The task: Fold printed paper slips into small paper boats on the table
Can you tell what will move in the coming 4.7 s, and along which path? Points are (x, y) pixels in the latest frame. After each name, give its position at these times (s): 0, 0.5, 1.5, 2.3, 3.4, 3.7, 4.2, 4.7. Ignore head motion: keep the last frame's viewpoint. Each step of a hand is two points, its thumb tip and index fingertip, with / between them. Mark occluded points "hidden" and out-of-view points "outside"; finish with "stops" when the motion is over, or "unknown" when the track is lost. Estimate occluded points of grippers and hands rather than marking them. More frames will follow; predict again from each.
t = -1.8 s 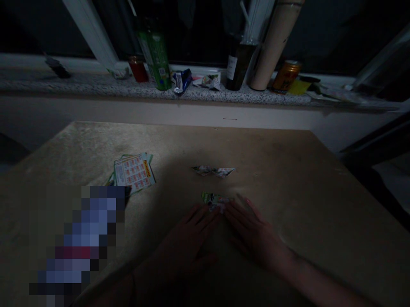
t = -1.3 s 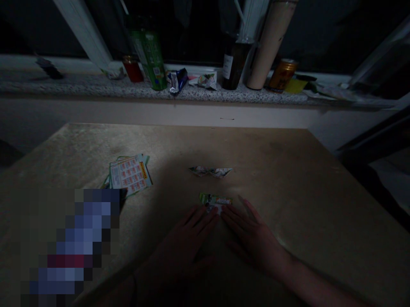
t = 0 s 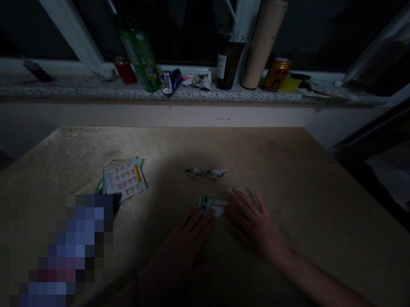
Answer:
green and white folded paper slip: (211, 206) (211, 205) (213, 205) (213, 208) (210, 217) (210, 219) (212, 217) (212, 215)
right hand: (234, 226)/(225, 210) (237, 220)/(227, 207) (233, 227)/(223, 215) (228, 245)/(216, 232) (232, 231)/(221, 217) (229, 235)/(220, 222) (230, 232)/(219, 222) (228, 229)/(219, 220)

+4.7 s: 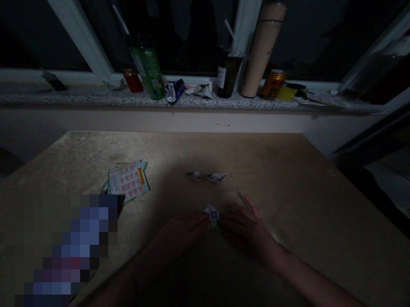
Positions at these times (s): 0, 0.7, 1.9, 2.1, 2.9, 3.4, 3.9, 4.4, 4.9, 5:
left hand: (198, 228)/(211, 223) (205, 227)/(211, 216) (200, 218)/(201, 220) (200, 217)/(205, 214) (222, 273)/(214, 229) (219, 268)/(209, 224) (218, 272)/(208, 224) (220, 271)/(210, 224) stops
right hand: (227, 231)/(218, 222) (213, 228)/(208, 222) (209, 217)/(211, 215) (210, 217)/(210, 215) (212, 215)/(211, 216) (212, 215)/(211, 216) (213, 215)/(213, 213) (221, 239)/(213, 223) (224, 236)/(217, 224) (226, 235)/(219, 224)

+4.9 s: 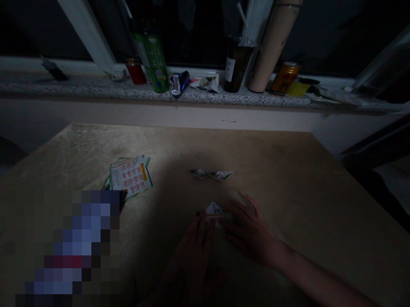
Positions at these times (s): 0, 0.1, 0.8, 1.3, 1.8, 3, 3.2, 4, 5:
left hand: (225, 270)/(213, 222) (225, 272)/(213, 222) (223, 270)/(214, 222) (212, 244)/(214, 217) (208, 240)/(213, 217) (220, 270)/(210, 227) (220, 271)/(208, 227) (213, 234)/(210, 215) (206, 223)/(211, 209)
right hand: (228, 236)/(220, 223) (230, 235)/(223, 223) (236, 230)/(230, 222) (231, 239)/(220, 224) (221, 248)/(211, 223) (218, 249)/(210, 224) (217, 249)/(210, 224) (228, 224)/(220, 208) (230, 220)/(226, 216)

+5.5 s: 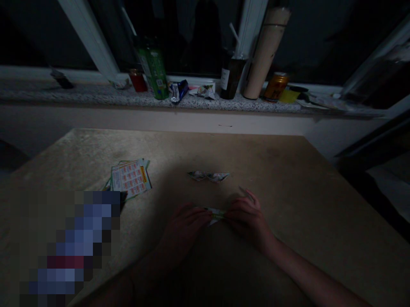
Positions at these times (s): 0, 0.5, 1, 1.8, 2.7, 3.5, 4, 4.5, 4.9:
green and white folded paper slip: (214, 216) (212, 214) (211, 213) (210, 212) (210, 212) (210, 213) (209, 212) (206, 212) (206, 217)
left hand: (202, 220)/(214, 218) (209, 240)/(218, 223) (217, 258)/(221, 225) (219, 265)/(224, 227) (223, 266)/(225, 223) (222, 265)/(225, 225) (220, 264)/(225, 225) (210, 243)/(216, 225) (195, 219)/(198, 201)
right hand: (228, 218)/(225, 218) (227, 220)/(224, 221) (226, 221)/(225, 222) (222, 218)/(225, 216) (225, 215)/(227, 213) (228, 217)/(228, 214) (223, 213)/(222, 212) (218, 239)/(206, 219) (218, 238)/(207, 222)

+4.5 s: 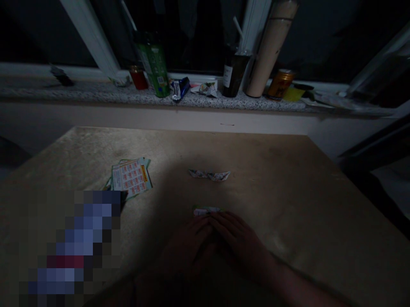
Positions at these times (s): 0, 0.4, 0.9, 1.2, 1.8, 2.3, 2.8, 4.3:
left hand: (211, 244)/(217, 226) (196, 219)/(199, 200) (198, 220)/(199, 200) (199, 221)/(199, 207) (199, 221)/(199, 209) (209, 216)/(204, 208) (208, 215)/(206, 209) (212, 207)/(215, 217)
right hand: (219, 240)/(207, 220) (219, 239)/(208, 223) (221, 238)/(211, 225) (221, 238)/(211, 223) (217, 219)/(213, 208) (216, 218)/(218, 197) (227, 213)/(222, 225) (224, 205)/(223, 220)

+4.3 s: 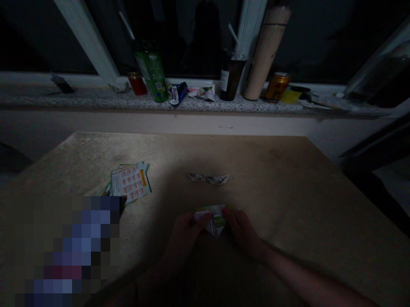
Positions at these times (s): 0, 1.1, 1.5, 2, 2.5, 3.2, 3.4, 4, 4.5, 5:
green and white folded paper slip: (212, 219) (221, 219) (222, 216) (221, 217) (221, 218) (221, 221) (222, 222) (221, 222) (220, 221) (217, 223)
left hand: (211, 212)/(214, 222) (207, 213)/(215, 217) (201, 212)/(210, 217) (206, 222)/(208, 216) (209, 225)/(214, 222) (206, 222)/(210, 223) (204, 220)/(207, 223) (209, 223)/(210, 237) (208, 220)/(205, 237) (208, 218)/(209, 234)
right hand: (223, 209)/(223, 225) (215, 229)/(208, 220) (214, 219)/(211, 219) (214, 221)/(212, 222) (215, 224)/(213, 224) (212, 226)/(208, 230) (213, 224)/(208, 230) (212, 229)/(207, 232) (212, 227)/(204, 226) (218, 242)/(209, 221)

